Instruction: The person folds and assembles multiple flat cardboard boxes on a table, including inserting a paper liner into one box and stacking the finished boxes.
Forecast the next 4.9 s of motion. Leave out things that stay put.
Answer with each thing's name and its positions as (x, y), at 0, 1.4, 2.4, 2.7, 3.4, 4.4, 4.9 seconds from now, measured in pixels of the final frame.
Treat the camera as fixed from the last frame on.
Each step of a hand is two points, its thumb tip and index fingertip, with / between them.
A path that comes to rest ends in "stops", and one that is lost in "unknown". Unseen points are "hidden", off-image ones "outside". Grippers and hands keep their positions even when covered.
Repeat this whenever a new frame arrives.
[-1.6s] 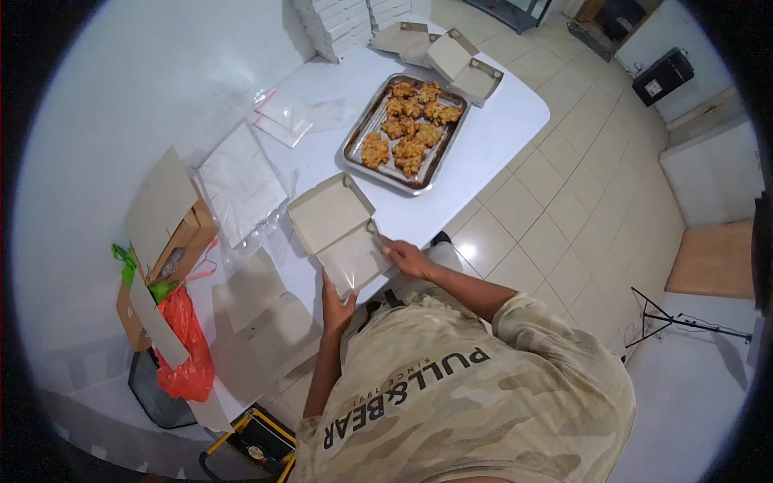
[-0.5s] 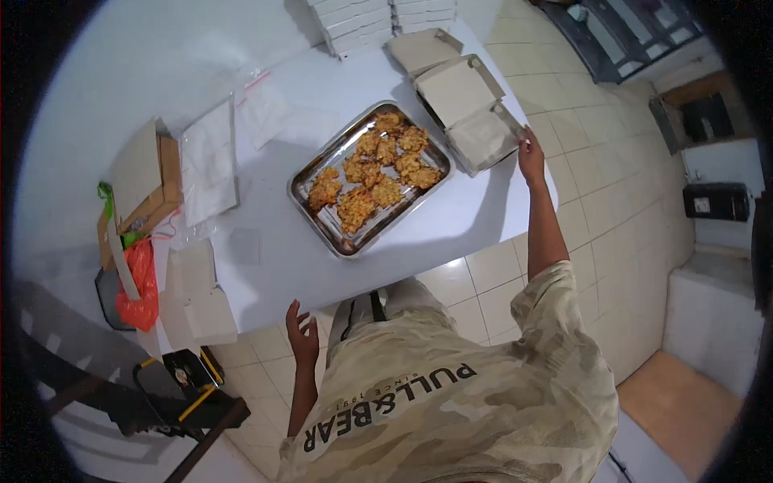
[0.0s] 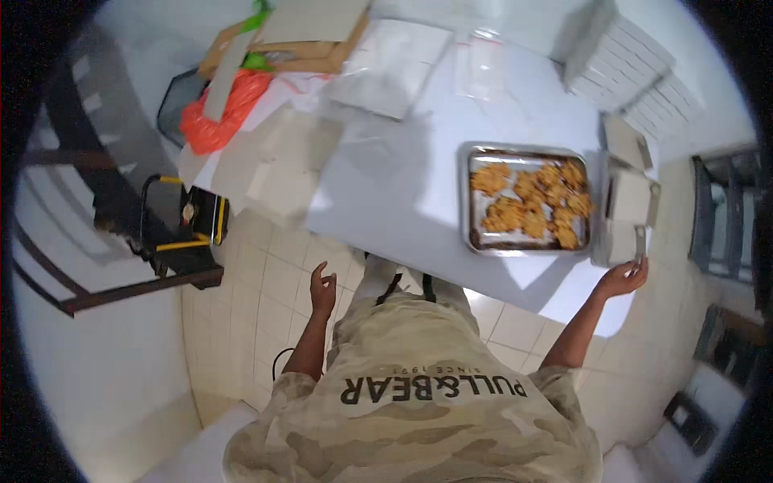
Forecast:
beige cardboard food box: (292, 164) (306, 173) (318, 185) (317, 184) (316, 184) (316, 194) (316, 195)
left hand: (332, 277)/(323, 265) (285, 188)/(284, 170) (299, 203)/(300, 191) (300, 206)/(298, 196) (302, 191)/(302, 192) (305, 209)/(304, 213) (306, 211)/(297, 213)
right hand: (637, 262)/(643, 257) (296, 178)/(303, 181) (301, 183)/(311, 184) (310, 186)/(315, 189) (356, 180)/(364, 180) (360, 203)/(364, 201) (360, 205)/(362, 195)

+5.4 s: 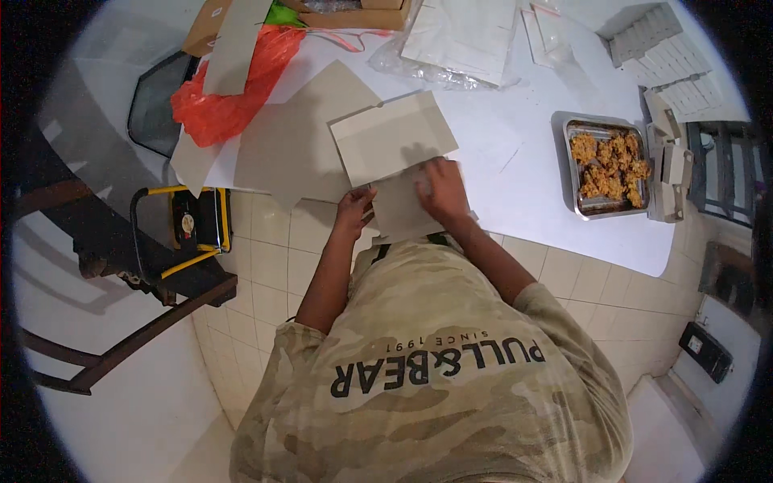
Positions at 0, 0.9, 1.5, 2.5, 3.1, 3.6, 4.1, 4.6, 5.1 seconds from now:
beige cardboard food box: (402, 168) (414, 163) (420, 162) (420, 164) (414, 170) (407, 172) (408, 168) (408, 163) (434, 184)
left hand: (375, 190)/(367, 193) (386, 190)/(387, 189) (388, 198)/(388, 192) (394, 191)/(391, 190) (378, 186)/(374, 186) (372, 184)/(366, 185) (372, 180)/(365, 184) (367, 180)/(360, 184) (457, 181)/(447, 186)
right hand: (423, 175)/(426, 162) (392, 180)/(395, 179) (398, 176)/(402, 176) (399, 185)/(399, 187) (381, 186)/(381, 189) (376, 187)/(377, 188) (388, 187)/(387, 188) (459, 178)/(460, 176) (474, 199)/(473, 198)

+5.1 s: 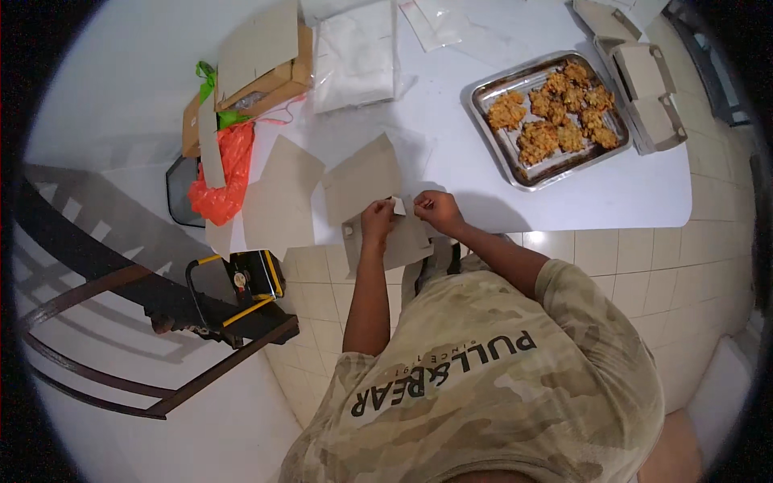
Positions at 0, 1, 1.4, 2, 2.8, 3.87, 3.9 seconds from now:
beige cardboard food box: (374, 209) (379, 213) (385, 200) (378, 208) (381, 205) (370, 179) (370, 178)
left hand: (393, 200)/(393, 205) (411, 220)/(408, 220) (416, 221)/(418, 208) (395, 210)/(396, 209) (392, 225)/(394, 215) (366, 225)/(365, 222) (368, 226)/(368, 223)
right hand: (416, 210)/(418, 209) (417, 219)/(421, 222) (420, 205)/(427, 208) (408, 197)/(413, 196) (404, 205)/(418, 207) (365, 251)/(363, 241) (365, 252)/(361, 243)

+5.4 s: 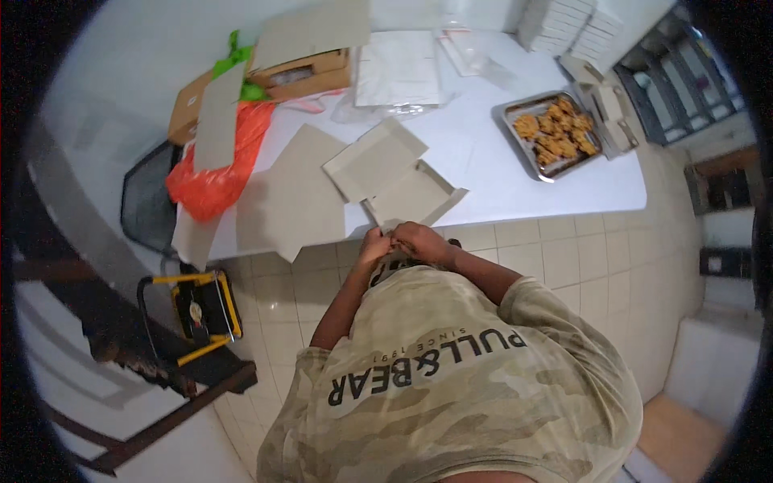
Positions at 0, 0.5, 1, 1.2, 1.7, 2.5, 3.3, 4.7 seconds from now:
beige cardboard food box: (394, 179) (394, 178) (391, 175) (392, 175) (395, 172) (387, 174) (376, 185) (402, 172)
left hand: (392, 232)/(392, 234) (390, 225)/(395, 228) (390, 227)/(391, 234) (395, 228)/(396, 234) (400, 226)/(400, 227) (397, 230)/(397, 235) (409, 236)/(396, 239) (437, 208)/(425, 199)
right hand: (402, 245)/(396, 239) (407, 245)/(409, 240) (413, 241)/(413, 237) (415, 243)/(415, 238) (416, 236)/(421, 234) (402, 222)/(402, 218) (400, 234)/(399, 233) (445, 197)/(450, 194)

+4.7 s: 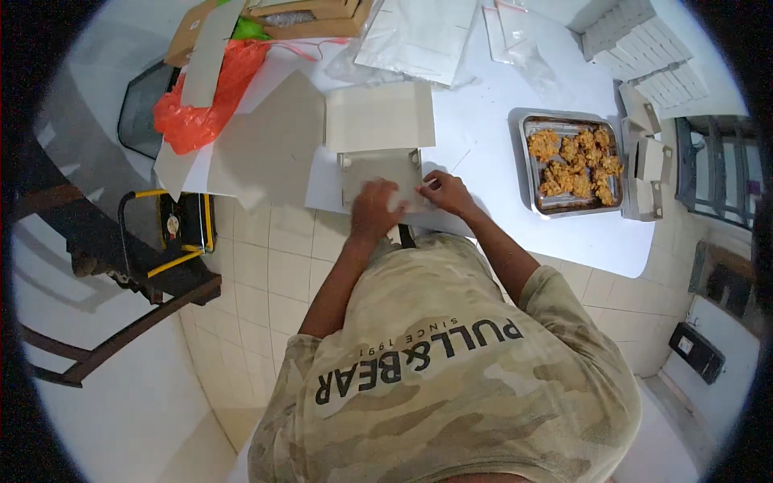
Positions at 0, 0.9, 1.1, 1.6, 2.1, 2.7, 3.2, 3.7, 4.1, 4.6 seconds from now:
beige cardboard food box: (380, 149) (376, 143) (373, 147) (384, 140) (389, 133) (391, 139) (388, 138) (386, 137) (383, 134) (379, 132)
left hand: (403, 202)/(393, 189) (406, 213)/(403, 213) (410, 212)/(412, 208) (401, 203)/(399, 200) (406, 198)/(404, 195) (404, 189)/(391, 185) (405, 190)/(389, 181) (395, 183)/(378, 174) (396, 181)/(379, 171) (396, 177)/(378, 174)
right hand: (421, 186)/(430, 182) (411, 189)/(414, 184) (411, 192)/(412, 181) (412, 188)/(418, 184) (407, 178)/(412, 176) (415, 192)/(420, 190) (414, 193)/(418, 184) (408, 192)/(409, 183) (403, 189)/(405, 177) (402, 186)/(405, 174)

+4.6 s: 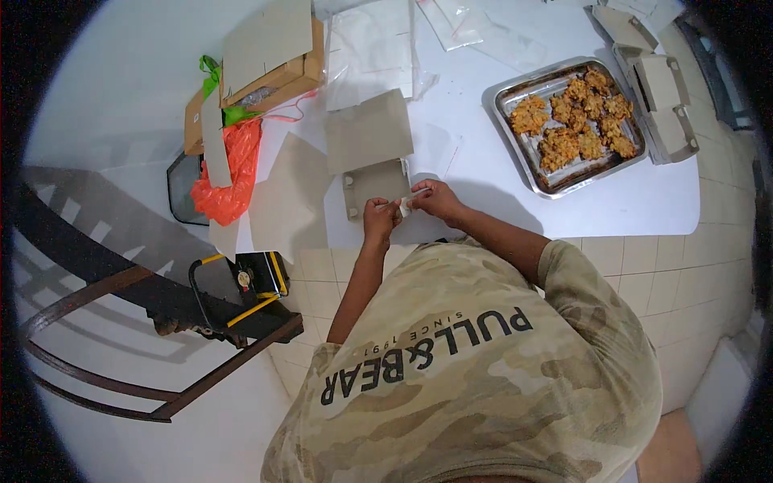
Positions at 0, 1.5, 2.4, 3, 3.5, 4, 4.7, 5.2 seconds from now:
beige cardboard food box: (372, 163) (374, 178) (375, 190) (380, 179) (385, 181) (400, 196) (390, 206) (387, 202)
left hand: (400, 199)/(385, 200) (414, 214)/(413, 205) (392, 218)/(395, 206) (364, 205)/(364, 211) (369, 209)/(367, 213) (372, 176)/(369, 165) (353, 170)/(356, 165) (346, 172)/(353, 169)
right hand: (408, 205)/(411, 192) (423, 205)/(424, 197) (428, 201)/(429, 190) (430, 200)/(441, 196) (422, 172)/(431, 169) (369, 164)/(379, 140) (367, 166)/(373, 163) (360, 178)/(364, 177)

